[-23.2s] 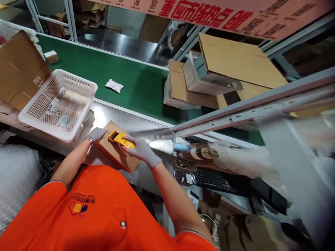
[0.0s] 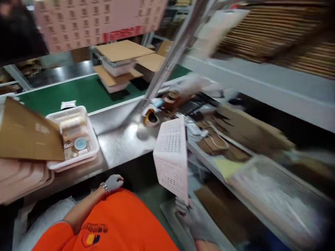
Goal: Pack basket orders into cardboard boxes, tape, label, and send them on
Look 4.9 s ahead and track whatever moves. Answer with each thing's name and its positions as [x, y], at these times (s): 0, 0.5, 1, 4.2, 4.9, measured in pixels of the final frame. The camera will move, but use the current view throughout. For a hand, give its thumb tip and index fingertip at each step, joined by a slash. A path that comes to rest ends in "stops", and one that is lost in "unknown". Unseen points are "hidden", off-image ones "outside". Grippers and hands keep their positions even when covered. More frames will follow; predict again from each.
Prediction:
brown folding cardboard box: [30, 134] [30, 134] [30, 134] [141, 123] [138, 128]
left hand: [121, 182]/[123, 182] [130, 176]/[128, 175] [100, 165]/[99, 162] [124, 129]/[122, 133] [125, 131]/[115, 132]

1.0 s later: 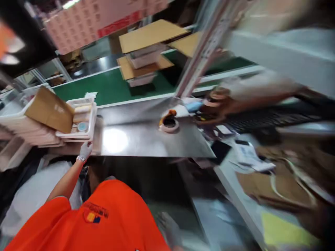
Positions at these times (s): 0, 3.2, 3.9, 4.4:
brown folding cardboard box: [51, 110] [132, 119] [130, 124] [133, 128]
left hand: [91, 145]/[91, 143] [120, 123]/[118, 126] [123, 125]/[116, 125] [122, 125]/[121, 126]

